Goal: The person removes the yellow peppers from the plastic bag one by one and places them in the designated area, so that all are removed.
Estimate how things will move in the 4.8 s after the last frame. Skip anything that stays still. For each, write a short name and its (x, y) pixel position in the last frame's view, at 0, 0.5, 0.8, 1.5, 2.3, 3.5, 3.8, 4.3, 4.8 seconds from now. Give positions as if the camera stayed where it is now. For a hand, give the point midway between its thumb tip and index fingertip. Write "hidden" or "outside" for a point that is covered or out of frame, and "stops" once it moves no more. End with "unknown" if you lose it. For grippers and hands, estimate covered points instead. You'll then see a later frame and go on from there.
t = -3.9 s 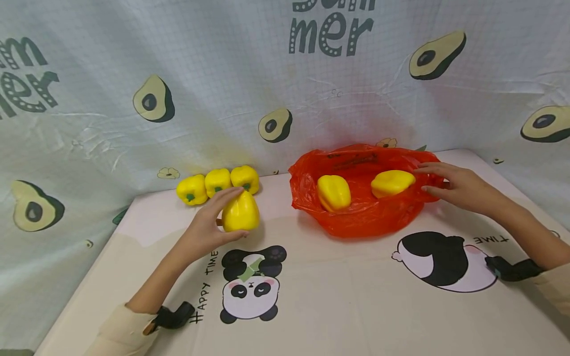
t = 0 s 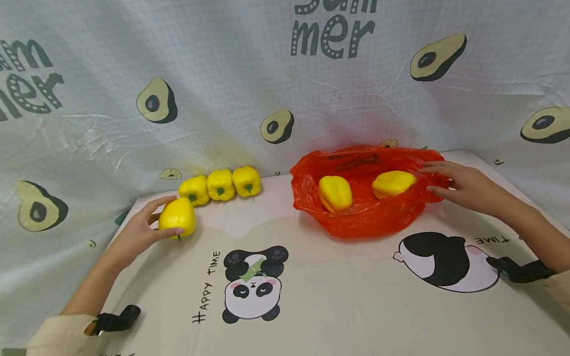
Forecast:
left hand: (176, 212) (178, 210) (180, 210) (181, 212) (184, 210) (196, 205) (223, 195) (282, 187) (319, 183)

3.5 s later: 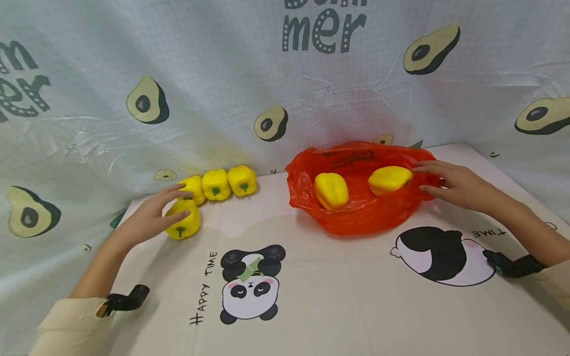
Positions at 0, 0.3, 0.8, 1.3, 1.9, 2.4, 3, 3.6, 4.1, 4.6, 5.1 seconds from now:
left hand: (191, 206) (218, 195) (277, 186) (314, 181) (330, 176) (337, 181) (333, 184) (336, 186) (334, 192) stops

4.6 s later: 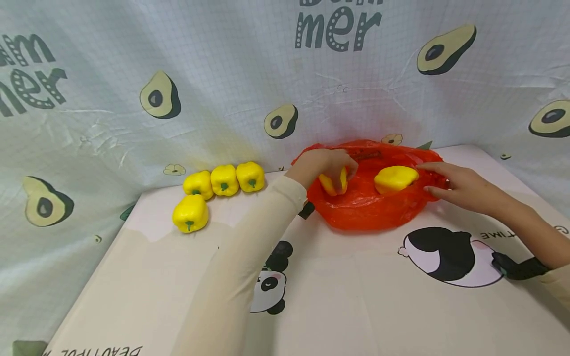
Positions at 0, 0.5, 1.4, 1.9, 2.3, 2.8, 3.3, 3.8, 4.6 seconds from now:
yellow bell pepper: (334, 181) (341, 186) (344, 189) (348, 176) (338, 162) (305, 167) (292, 180) (280, 180) (268, 185)
left hand: (342, 188) (339, 189) (350, 190) (353, 180) (341, 165) (308, 171) (294, 183) (282, 182) (269, 186)

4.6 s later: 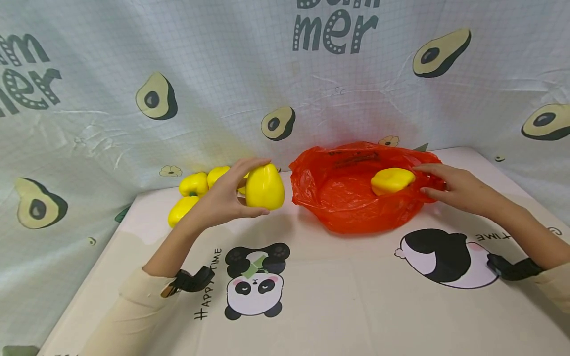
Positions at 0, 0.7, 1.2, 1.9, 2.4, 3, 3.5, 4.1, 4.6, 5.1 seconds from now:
yellow bell pepper: (265, 188) (253, 196) (246, 199) (237, 198) (233, 199) (227, 201) (226, 202) stops
left hand: (265, 188) (253, 197) (247, 199) (237, 197) (234, 198) (226, 198) (226, 200) (225, 201) (226, 203) (228, 205)
right hand: (413, 183) (412, 183) (414, 181) (420, 175) (422, 173) (424, 169) (424, 171) (429, 172) (428, 160) (433, 163)

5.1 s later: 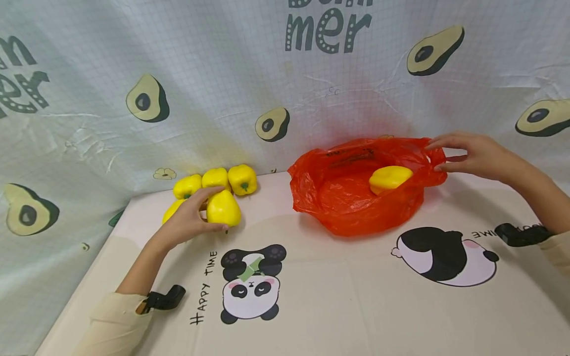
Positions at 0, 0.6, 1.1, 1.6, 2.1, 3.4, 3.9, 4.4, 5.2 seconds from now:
yellow bell pepper: (223, 209) (223, 209) (217, 211) (212, 209) (214, 209) (210, 209) (213, 209) (213, 210) (209, 213)
left hand: (223, 208) (222, 207) (215, 209) (213, 207) (213, 207) (208, 207) (210, 208) (210, 207) (246, 194)
right hand: (428, 161) (426, 165) (425, 167) (426, 169) (429, 171) (422, 180) stops

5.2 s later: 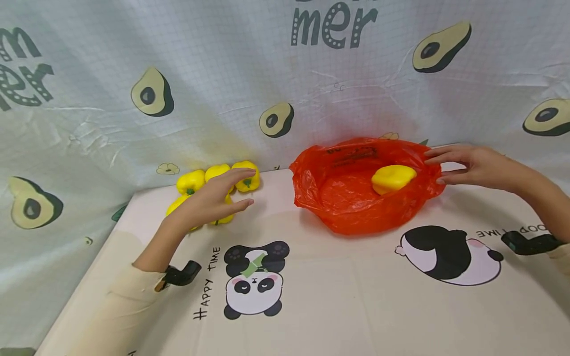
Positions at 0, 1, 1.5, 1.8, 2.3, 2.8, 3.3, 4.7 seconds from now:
yellow bell pepper: (394, 179) (394, 179) (394, 179) (394, 179) (393, 183) (382, 180) (373, 173) (333, 170)
left hand: (251, 189) (355, 170) (386, 167) (393, 173) (402, 181) (394, 183) (374, 174) (337, 168)

